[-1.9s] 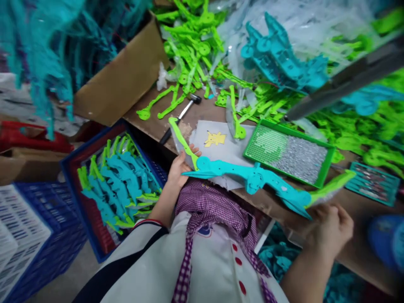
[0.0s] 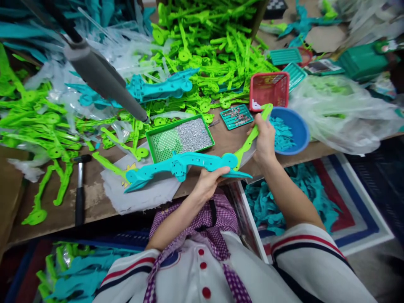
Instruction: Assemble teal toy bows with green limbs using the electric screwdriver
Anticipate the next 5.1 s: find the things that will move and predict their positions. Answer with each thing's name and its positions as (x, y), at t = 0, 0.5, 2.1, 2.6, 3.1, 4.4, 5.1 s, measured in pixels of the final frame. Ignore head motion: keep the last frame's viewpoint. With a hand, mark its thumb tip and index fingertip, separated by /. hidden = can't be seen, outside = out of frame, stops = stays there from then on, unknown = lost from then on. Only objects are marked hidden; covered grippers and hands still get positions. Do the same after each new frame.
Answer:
teal toy bow with green limbs: (179, 166) (175, 170) (169, 175) (171, 172) (172, 170) (151, 174) (158, 174)
left hand: (231, 168)/(222, 166) (222, 184)/(216, 179) (218, 194)/(210, 188) (219, 188)/(213, 183) (218, 180)/(211, 176) (201, 171)/(214, 173) unknown
right hand: (259, 113)/(252, 126) (276, 146)/(262, 151) (216, 132)/(214, 130) unknown

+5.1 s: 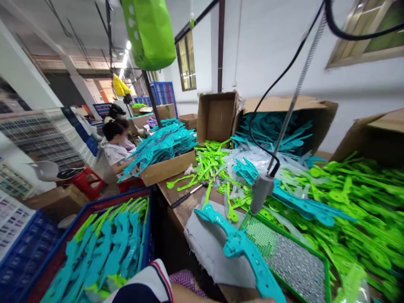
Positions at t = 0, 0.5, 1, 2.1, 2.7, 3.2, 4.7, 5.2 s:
teal toy bow with green limbs: (241, 246) (243, 249) (244, 244) (243, 252) (244, 253) (243, 259) (237, 249) (244, 252)

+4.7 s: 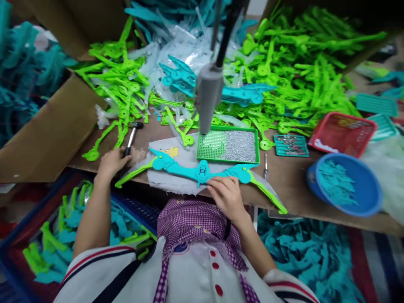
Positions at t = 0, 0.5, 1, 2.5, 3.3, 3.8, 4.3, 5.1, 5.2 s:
teal toy bow with green limbs: (203, 172) (210, 171) (210, 176) (206, 178) (207, 179) (212, 179) (218, 177) (207, 185) (205, 184)
small hammer with black handle: (130, 143) (116, 155) (262, 202) (302, 185) (263, 201) (293, 218) (201, 189) (188, 178) (178, 174)
left hand: (131, 155)/(126, 151) (128, 173)/(123, 170) (211, 199)/(221, 188) (222, 186)/(228, 174) (223, 187)/(235, 179) (232, 188)/(243, 180) (134, 189)/(128, 187) (143, 182)/(141, 188) (143, 182)/(141, 188)
right hand: (208, 187)/(205, 184) (183, 195)/(179, 195) (253, 197)/(250, 188) (296, 187)/(291, 184) (263, 202)/(260, 204) (285, 214)/(278, 219) (200, 194)/(201, 196) (181, 182)/(190, 182) (175, 180)/(185, 179)

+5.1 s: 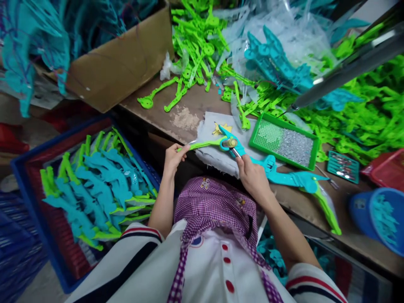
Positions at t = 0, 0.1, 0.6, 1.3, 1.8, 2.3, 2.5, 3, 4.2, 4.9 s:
teal toy bow with green limbs: (269, 167) (268, 166) (269, 167) (274, 167) (273, 159) (258, 152) (268, 152) (287, 161) (282, 154) (287, 155)
small hammer with black handle: (239, 157) (229, 149) (212, 153) (187, 109) stops
left hand: (189, 145)/(184, 150) (189, 145)/(184, 150) (191, 145)/(185, 151) (185, 150)/(179, 147) (183, 113)/(184, 119) (241, 153)/(243, 138) (240, 148)/(243, 142) (297, 168)/(294, 162) (277, 147)/(257, 155) (271, 144)/(258, 146)
right hand: (235, 157)/(236, 161) (229, 153)/(232, 157) (209, 154)/(212, 159) (229, 141)/(228, 127) (244, 155)/(245, 151) (243, 152)/(244, 148) (286, 160)/(282, 149) (294, 168)/(291, 160) (346, 187)/(348, 174) (231, 151)/(221, 142)

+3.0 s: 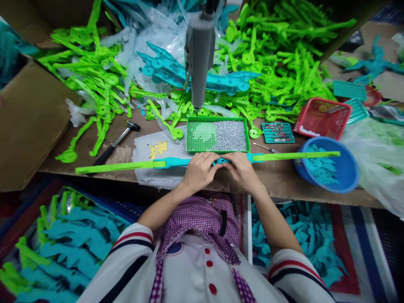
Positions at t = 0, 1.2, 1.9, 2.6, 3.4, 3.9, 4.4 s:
teal toy bow with green limbs: (216, 161) (202, 164) (199, 167) (209, 174) (111, 232) outside (53, 294)
left hand: (224, 164)/(222, 159) (192, 158)/(183, 170) (195, 152)/(186, 158) (200, 157)/(189, 160) (121, 239)/(96, 238) (78, 275)/(74, 282) (79, 285)/(75, 290)
right hand: (224, 164)/(219, 157) (263, 166)/(260, 155) (150, 182)/(139, 176) (233, 178)/(216, 169) (170, 226)/(174, 210) (115, 273)/(103, 260) (163, 223)/(166, 215)

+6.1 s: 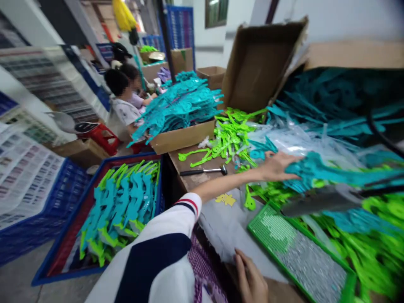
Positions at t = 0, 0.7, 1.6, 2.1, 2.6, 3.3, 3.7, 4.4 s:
teal bow body half: (311, 170) (297, 182) (229, 88) (173, 85) (190, 128) outside (334, 262) (313, 243)
purple string: hidden hidden (241, 184) (239, 187) (239, 189) (230, 211) stops
left hand: (297, 178)/(303, 160) (257, 205)/(255, 179) (224, 126)/(218, 114) (188, 121)/(178, 110) (197, 171)/(191, 161) outside outside/(301, 282) (290, 295)/(295, 271)

